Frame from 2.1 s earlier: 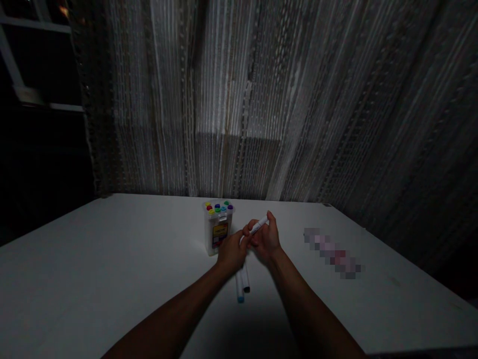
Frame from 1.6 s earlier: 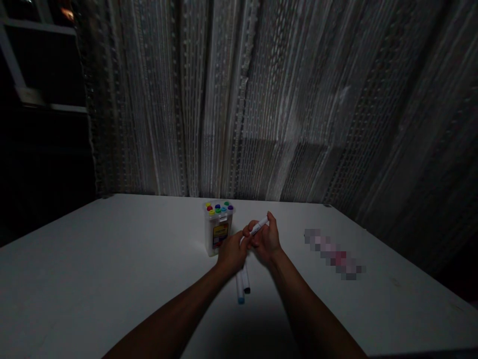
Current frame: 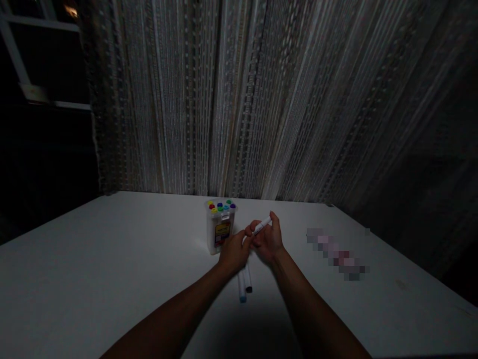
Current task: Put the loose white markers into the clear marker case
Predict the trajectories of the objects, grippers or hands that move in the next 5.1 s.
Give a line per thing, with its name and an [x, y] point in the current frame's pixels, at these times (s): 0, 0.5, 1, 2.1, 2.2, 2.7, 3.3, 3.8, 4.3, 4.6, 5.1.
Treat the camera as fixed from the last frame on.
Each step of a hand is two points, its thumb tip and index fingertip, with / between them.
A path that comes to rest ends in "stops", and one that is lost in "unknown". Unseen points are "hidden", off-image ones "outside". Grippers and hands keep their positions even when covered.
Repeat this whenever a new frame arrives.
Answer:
white marker with orange ends: [260, 227] [259, 228] [262, 226] [260, 223] [260, 224] [260, 222] [261, 221] [262, 218] [264, 211] [250, 213] [247, 211]
left hand: [252, 234]/[252, 240] [252, 233]/[253, 239] [253, 236]/[255, 238] [256, 231]/[258, 225] [256, 230]/[259, 227] [264, 228]/[261, 232] [259, 228]/[266, 229] [259, 230]/[263, 219] [259, 229]/[260, 224] [249, 218]/[251, 212] [248, 216]/[255, 217]
right hand: [271, 210]/[255, 228] [271, 211]/[254, 229] [276, 209]/[258, 226] [261, 210]/[258, 220] [260, 210]/[257, 220] [263, 211]/[259, 215] [261, 213]/[257, 220] [264, 209]/[259, 216] [262, 210]/[258, 220] [247, 218]/[246, 225] [247, 214]/[244, 224]

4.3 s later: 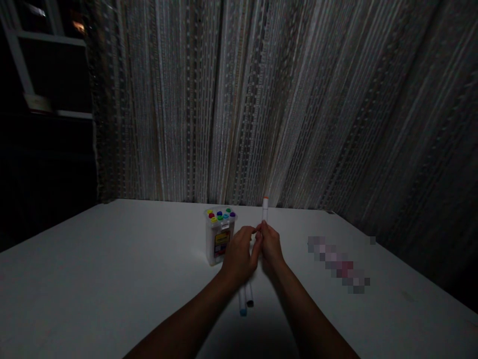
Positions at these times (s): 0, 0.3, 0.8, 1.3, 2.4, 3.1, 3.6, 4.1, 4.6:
white marker with orange ends: [264, 220] [250, 222] [247, 221] [260, 227] [258, 225] [263, 230] [264, 229] [262, 229] [266, 238]
left hand: [259, 239]/[260, 234] [249, 228]/[251, 221] [247, 225]/[255, 226] [259, 240]/[259, 232] [255, 233]/[258, 227] [259, 239]/[262, 238] [261, 237]/[259, 249] [260, 236]/[261, 238] [261, 245]/[266, 244]
right hand: [262, 219]/[258, 229] [247, 228]/[246, 235] [247, 224]/[244, 233] [257, 222]/[256, 223] [255, 222]/[253, 227] [261, 221]/[260, 228] [264, 220]/[262, 227] [261, 221]/[261, 230] [282, 216]/[271, 231]

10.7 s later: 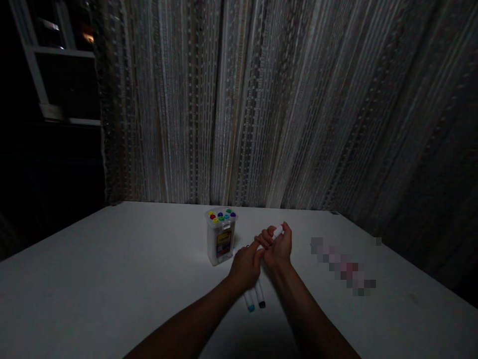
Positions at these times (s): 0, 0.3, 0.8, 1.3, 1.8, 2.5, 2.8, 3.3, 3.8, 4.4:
white marker with orange ends: [269, 240] [268, 237] [260, 233] [250, 230] [251, 253] [251, 259] [251, 262] [249, 253] [252, 253] [253, 240]
left hand: [261, 248]/[264, 244] [262, 244]/[264, 241] [254, 240]/[255, 239] [242, 227]/[238, 228] [242, 226]/[240, 240] [242, 227]/[243, 233] [242, 227]/[245, 231] [239, 223]/[241, 231] [238, 224]/[242, 223] [241, 227]/[242, 228]
right hand: [282, 220]/[274, 232] [288, 219]/[277, 230] [262, 222]/[261, 229] [267, 222]/[269, 224] [245, 236]/[240, 247] [243, 234]/[239, 242] [242, 233]/[240, 238] [244, 237]/[239, 248] [243, 243]/[242, 247] [242, 237]/[238, 237]

